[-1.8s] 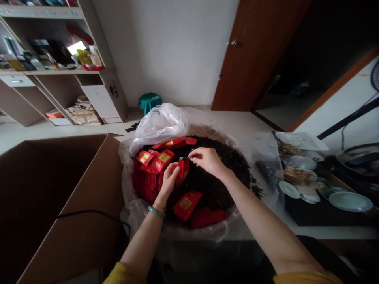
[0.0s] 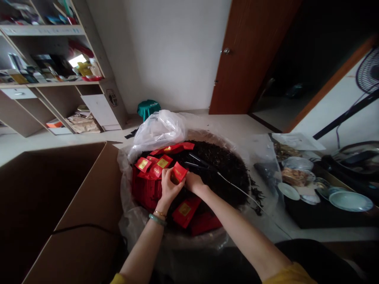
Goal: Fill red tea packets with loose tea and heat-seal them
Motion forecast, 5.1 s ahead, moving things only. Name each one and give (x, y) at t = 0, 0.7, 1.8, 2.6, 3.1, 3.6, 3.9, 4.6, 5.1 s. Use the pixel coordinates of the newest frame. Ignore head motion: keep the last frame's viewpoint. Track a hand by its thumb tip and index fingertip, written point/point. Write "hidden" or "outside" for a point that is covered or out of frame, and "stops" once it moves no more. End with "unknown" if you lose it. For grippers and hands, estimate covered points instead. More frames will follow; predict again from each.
red tea packet with gold label: (178, 174) (180, 173) (177, 176) (181, 185) (181, 184) (182, 186) (182, 184) (179, 182) (182, 187)
black corded handheld heat sealer: (203, 164) (203, 164) (203, 164) (203, 164) (203, 164) (203, 164) (203, 164) (198, 158) (186, 172)
left hand: (183, 178)/(176, 169) (183, 178)/(175, 169) (183, 178)/(173, 169) (179, 175)/(176, 176) (178, 174)/(174, 175) (183, 177)/(182, 175) (188, 181)/(187, 179) (185, 178)/(185, 176) (188, 181)/(188, 180)
right hand: (186, 182)/(181, 178) (187, 166)/(182, 160) (180, 176)/(184, 177) (185, 177)/(188, 178) (184, 175)/(187, 173) (184, 173)/(185, 173) (190, 166)/(188, 165) (201, 164)/(200, 153) (188, 177)/(182, 171)

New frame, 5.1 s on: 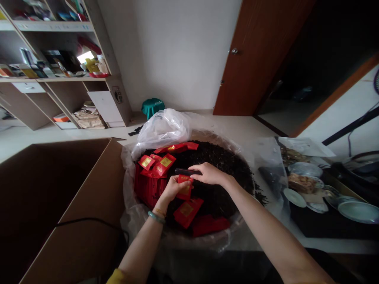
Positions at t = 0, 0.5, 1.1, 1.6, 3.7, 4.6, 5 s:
red tea packet with gold label: (185, 187) (185, 186) (185, 187) (184, 188) (168, 159) (165, 167) (165, 167)
red tea packet with gold label: (188, 211) (188, 211) (188, 211) (188, 211) (184, 210) (193, 191) (194, 195)
black corded handheld heat sealer: (191, 172) (192, 172) (192, 171) (190, 173) (207, 163) stops
left hand: (191, 182)/(191, 180) (191, 181)/(190, 180) (188, 177)/(188, 177) (183, 174)/(184, 171) (175, 167)/(169, 157) (194, 191)/(191, 182) (191, 189)/(190, 187)
right hand: (192, 177)/(186, 171) (193, 177)/(187, 169) (193, 174)/(189, 169) (191, 178)/(186, 172) (191, 210)/(189, 208) (200, 184)/(189, 184) (199, 182)/(193, 174)

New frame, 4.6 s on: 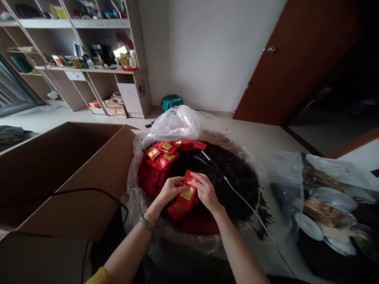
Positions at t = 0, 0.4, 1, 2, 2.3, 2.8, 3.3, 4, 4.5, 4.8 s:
red tea packet with gold label: (189, 188) (189, 192) (187, 196) (191, 187) (191, 188) (191, 188) (188, 189) (188, 189) (186, 191) (185, 188)
left hand: (190, 188)/(190, 180) (188, 186)/(188, 184) (185, 187)/(187, 186) (192, 190)/(195, 178) (193, 191)/(193, 180) (191, 194)/(189, 180) (188, 195)/(190, 180) (190, 195)/(190, 179) (188, 195)/(189, 180) (188, 191)/(189, 179)
right hand: (198, 183)/(187, 181) (197, 181)/(192, 171) (194, 184)/(195, 185) (193, 182)/(196, 186) (188, 189)/(189, 188) (189, 186)/(185, 188) (186, 186)/(183, 188) (191, 181)/(188, 189) (187, 184)/(183, 189) (185, 185)/(181, 190)

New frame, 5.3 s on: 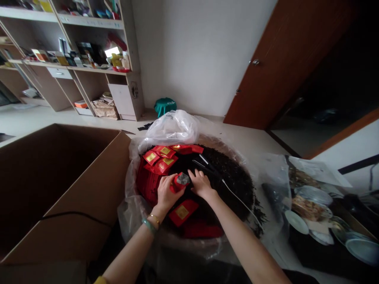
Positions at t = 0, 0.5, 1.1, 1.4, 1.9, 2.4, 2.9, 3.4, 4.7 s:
right hand: (193, 189)/(188, 172) (189, 192)/(185, 180) (194, 172)/(195, 166) (185, 177)/(183, 170) (187, 178)/(182, 171) (190, 180)/(178, 174) (185, 179)/(182, 174) (180, 178)/(179, 180) (191, 187)/(186, 183)

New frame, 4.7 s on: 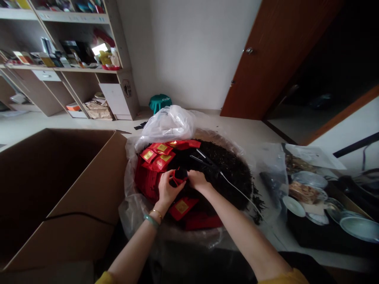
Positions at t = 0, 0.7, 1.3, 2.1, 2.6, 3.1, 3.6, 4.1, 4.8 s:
red tea packet with gold label: (178, 178) (176, 179) (177, 179) (182, 179) (185, 182) (188, 178) (184, 178) (187, 180) (186, 185)
left hand: (183, 181)/(175, 171) (183, 180)/(174, 171) (183, 182)/(175, 169) (185, 182)/(180, 174) (188, 179)/(183, 175) (195, 183)/(190, 175) (194, 182)/(191, 173) (186, 175)/(187, 168) (185, 172)/(184, 166)
right hand: (190, 181)/(185, 178) (185, 169)/(178, 161) (183, 169)/(178, 163) (186, 181)/(183, 176) (192, 180)/(190, 177) (197, 179)/(198, 183) (189, 177)/(189, 182) (186, 169)/(186, 174) (188, 174)/(189, 171)

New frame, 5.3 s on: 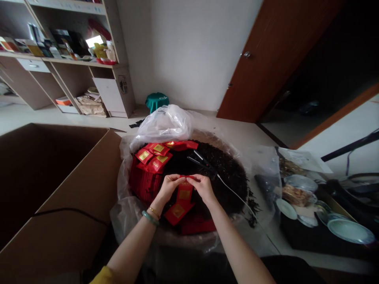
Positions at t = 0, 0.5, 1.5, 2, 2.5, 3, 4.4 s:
black corded handheld heat sealer: (203, 162) (203, 162) (200, 162) (204, 160) (193, 173) (189, 174) (191, 177)
left hand: (185, 178)/(184, 181) (187, 179)/(187, 177) (189, 182)/(187, 179) (189, 182)/(187, 179) (190, 184)/(189, 181) (191, 184)/(189, 182) (185, 177)/(185, 174)
right hand: (187, 178)/(186, 178) (188, 175)/(188, 176) (197, 165)/(197, 160) (201, 166)/(200, 158) (196, 182)/(192, 170) (193, 180)/(188, 174) (193, 183)/(189, 177)

